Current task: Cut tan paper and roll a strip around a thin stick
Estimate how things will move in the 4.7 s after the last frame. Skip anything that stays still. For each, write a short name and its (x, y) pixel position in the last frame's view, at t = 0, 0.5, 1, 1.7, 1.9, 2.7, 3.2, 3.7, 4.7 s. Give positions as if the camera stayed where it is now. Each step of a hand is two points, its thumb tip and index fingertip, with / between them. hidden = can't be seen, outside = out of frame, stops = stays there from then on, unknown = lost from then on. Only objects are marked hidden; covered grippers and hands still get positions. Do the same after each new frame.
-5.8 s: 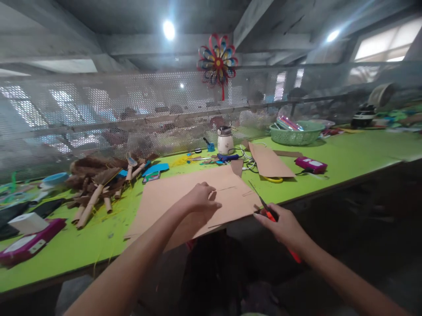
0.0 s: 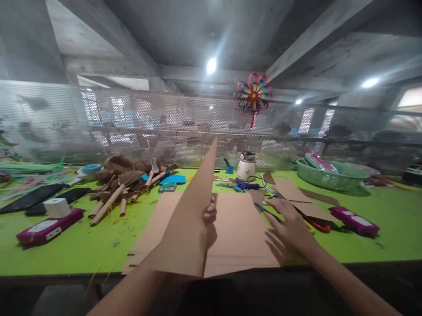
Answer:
long tan paper sheet: (256, 213) (207, 229) (227, 232) (227, 251) (231, 265) (240, 283) (239, 220) (235, 227) (242, 231)
orange-red handled scissors: (272, 212) (287, 229) stops
right hand: (267, 214)/(264, 205) (238, 199)/(228, 204) (243, 200)/(240, 199) (254, 251)/(246, 222) (255, 251)/(245, 241) (276, 315)/(264, 288) (261, 289)/(261, 275) (254, 274)/(268, 240) (258, 242)/(251, 229)

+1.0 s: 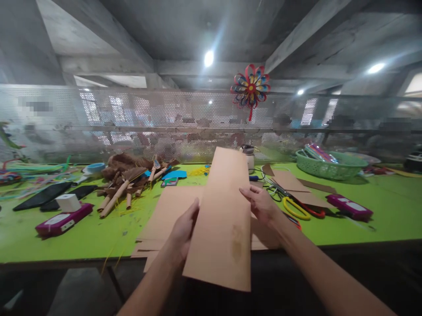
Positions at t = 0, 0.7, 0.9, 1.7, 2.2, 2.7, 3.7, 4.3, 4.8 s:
long tan paper sheet: (224, 219) (225, 236) (228, 247) (236, 261) (234, 207) (231, 214) (238, 217) (225, 245) (221, 244)
left hand: (203, 199)/(215, 204) (212, 218)/(212, 214) (209, 226)/(211, 219) (222, 288)/(218, 277) (211, 240)/(204, 246) (227, 235)/(220, 224) (218, 237)/(211, 226) (211, 231)/(222, 224) (227, 244)/(218, 230)
right hand: (239, 190)/(236, 189) (249, 235)/(243, 210) (249, 234)/(241, 226) (267, 286)/(257, 265) (254, 265)/(254, 254) (247, 253)/(263, 225) (251, 226)/(246, 215) (254, 250)/(245, 233) (255, 265)/(248, 243)

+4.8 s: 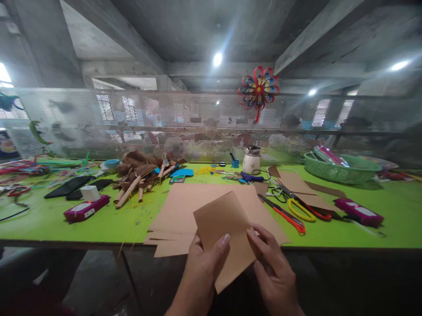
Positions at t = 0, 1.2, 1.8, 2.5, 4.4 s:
long tan paper sheet: (226, 235) (235, 268) (237, 268) (225, 202) (228, 199)
left hand: (231, 234)/(223, 223) (234, 266)/(231, 247) (236, 274)/(235, 245) (226, 205)/(228, 196) (221, 203)/(221, 196)
right hand: (257, 258)/(251, 237) (257, 247)/(247, 241) (251, 241)/(248, 241) (236, 194)/(232, 193) unknown

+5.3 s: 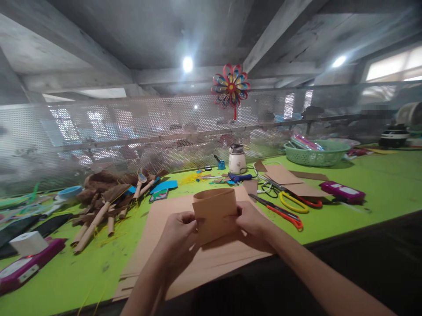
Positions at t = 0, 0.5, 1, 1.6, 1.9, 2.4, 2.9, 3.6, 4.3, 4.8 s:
long tan paper sheet: (216, 216) (216, 214) (217, 215) (215, 212) (215, 212) (216, 212) (211, 207) (206, 204) (224, 221) (221, 220)
left hand: (205, 222)/(206, 224) (208, 221)/(210, 222) (207, 220)/(207, 222) (204, 217)/(197, 230) (204, 217)/(196, 229) (205, 217)/(195, 230) (198, 213)/(192, 222) (193, 211)/(189, 221) (209, 224)/(199, 233) (207, 222)/(197, 232)
right hand: (225, 222)/(220, 213) (225, 221)/(221, 210) (226, 211)/(224, 210) (226, 215)/(228, 219) (226, 214)/(234, 221) (229, 202)/(233, 214) (226, 207)/(237, 219) (224, 214)/(235, 229) (237, 196)/(230, 198) (233, 198)/(229, 206)

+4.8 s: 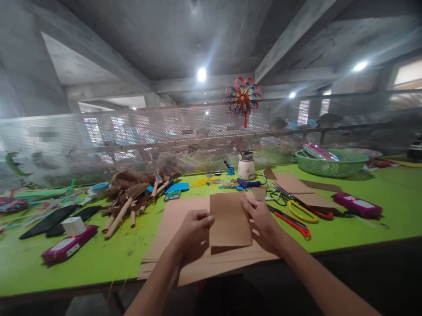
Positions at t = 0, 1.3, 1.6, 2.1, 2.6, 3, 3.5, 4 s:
long tan paper sheet: (230, 219) (229, 217) (229, 218) (230, 221) (234, 227) (238, 235) stops
left hand: (218, 220)/(209, 228) (216, 215)/(213, 224) (215, 215)/(211, 225) (216, 214)/(217, 221) (219, 218)/(224, 223) (222, 219)/(229, 213) (220, 215)/(225, 221) (223, 209)/(228, 214)
right hand: (242, 200)/(238, 208) (246, 198)/(238, 203) (248, 195)/(242, 191) (211, 200)/(227, 202) (211, 200)/(231, 207) (221, 209)/(221, 207) (220, 209)/(216, 200) (224, 206)/(226, 207)

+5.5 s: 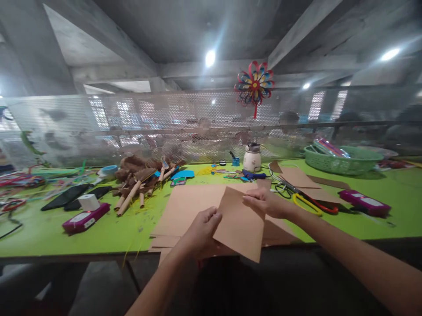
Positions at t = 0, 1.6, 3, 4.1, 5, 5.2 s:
long tan paper sheet: (240, 223) (228, 234) (226, 215) (237, 224) stops
red and black stapler: hidden hidden (293, 190) (277, 237) (277, 245) (278, 246)
left hand: (226, 214)/(227, 221) (207, 212)/(202, 223) (213, 201)/(209, 196) (216, 206)/(214, 202) (241, 225)/(246, 223) (241, 226)/(245, 224)
right hand: (244, 199)/(254, 209) (242, 216)/(241, 215) (294, 199)/(294, 197) (291, 243)/(278, 237) (293, 253)/(280, 247) (291, 254)/(278, 249)

